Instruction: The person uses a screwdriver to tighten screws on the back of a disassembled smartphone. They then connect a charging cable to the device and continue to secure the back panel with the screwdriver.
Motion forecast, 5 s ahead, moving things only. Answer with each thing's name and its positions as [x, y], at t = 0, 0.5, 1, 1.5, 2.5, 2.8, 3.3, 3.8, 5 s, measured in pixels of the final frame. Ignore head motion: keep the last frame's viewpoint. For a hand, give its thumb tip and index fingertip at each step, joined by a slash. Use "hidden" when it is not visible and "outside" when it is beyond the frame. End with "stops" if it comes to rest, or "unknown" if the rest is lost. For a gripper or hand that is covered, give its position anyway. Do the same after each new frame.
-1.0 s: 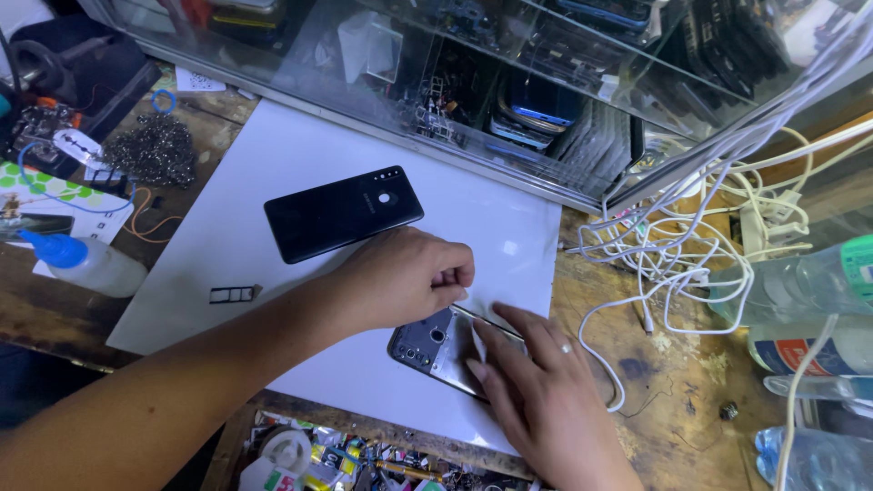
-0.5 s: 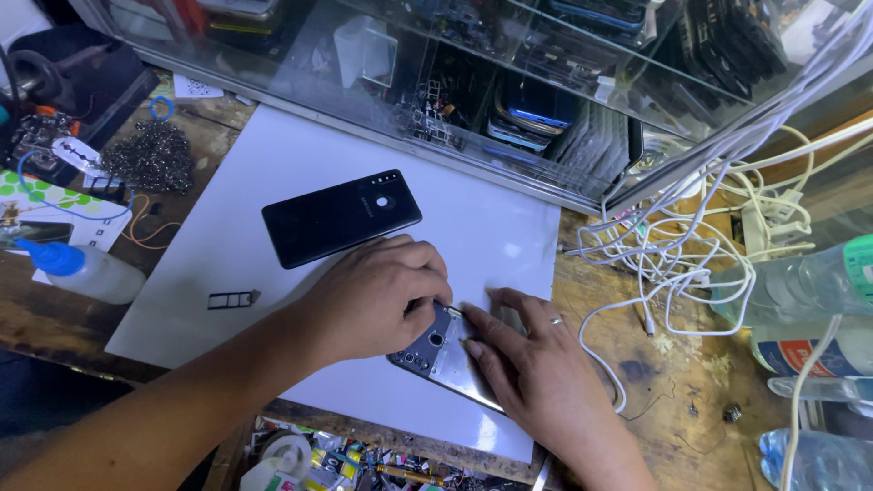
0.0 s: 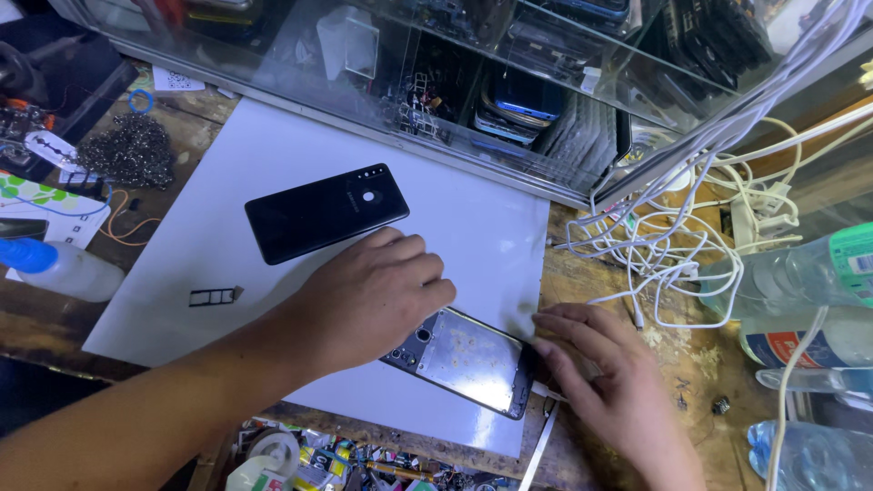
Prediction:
disassembled smartphone with exposed silver interior: [457, 357] [457, 360] [459, 361] [461, 357] [467, 353] [470, 350] [485, 353] [457, 343] [472, 350]
left hand: [419, 306]/[426, 304] [437, 309]/[449, 302] [457, 318]/[468, 299] [440, 306]/[450, 284] [542, 351]/[531, 350] [554, 336]/[539, 324] [551, 306]/[544, 308] [525, 383]/[525, 372] [535, 370]/[526, 363]
right hand: [546, 351]/[538, 323] [461, 370]/[461, 320] [460, 370]/[465, 325] [463, 369]/[460, 316] [614, 258]/[594, 239] [606, 261]/[591, 241] stops

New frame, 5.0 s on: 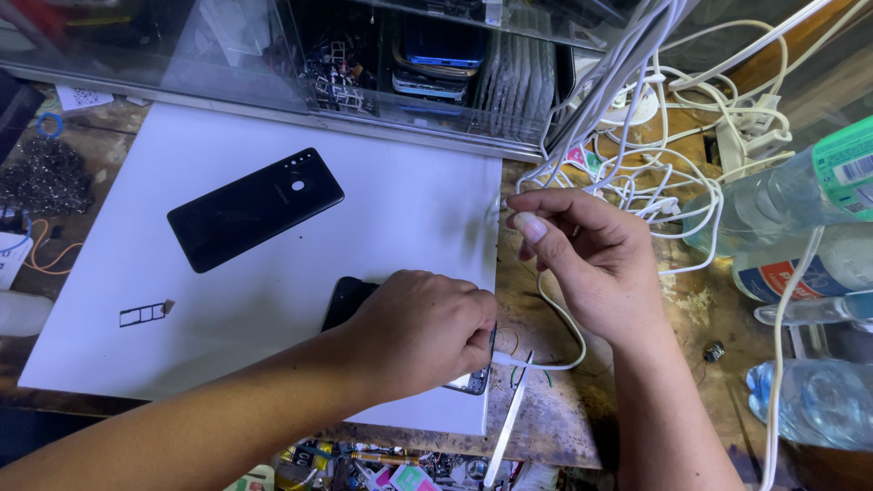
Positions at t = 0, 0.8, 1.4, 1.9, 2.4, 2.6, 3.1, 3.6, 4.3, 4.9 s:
left hand: [479, 348]/[468, 342] [485, 373]/[476, 367] [478, 350]/[466, 344] [448, 367]/[430, 362] [432, 396]/[435, 391] [441, 414]/[439, 398] [464, 416]/[463, 397] [477, 419]/[469, 396] [478, 394]/[464, 388] [469, 418]/[465, 396]
right hand: [526, 226]/[515, 206] [525, 226]/[515, 206] [523, 226]/[512, 207] [518, 227]/[508, 208] [511, 230]/[503, 212] [508, 229]/[500, 212] [503, 234]/[497, 212] [461, 301]/[456, 289] [461, 317]/[443, 304] [465, 320]/[443, 304]

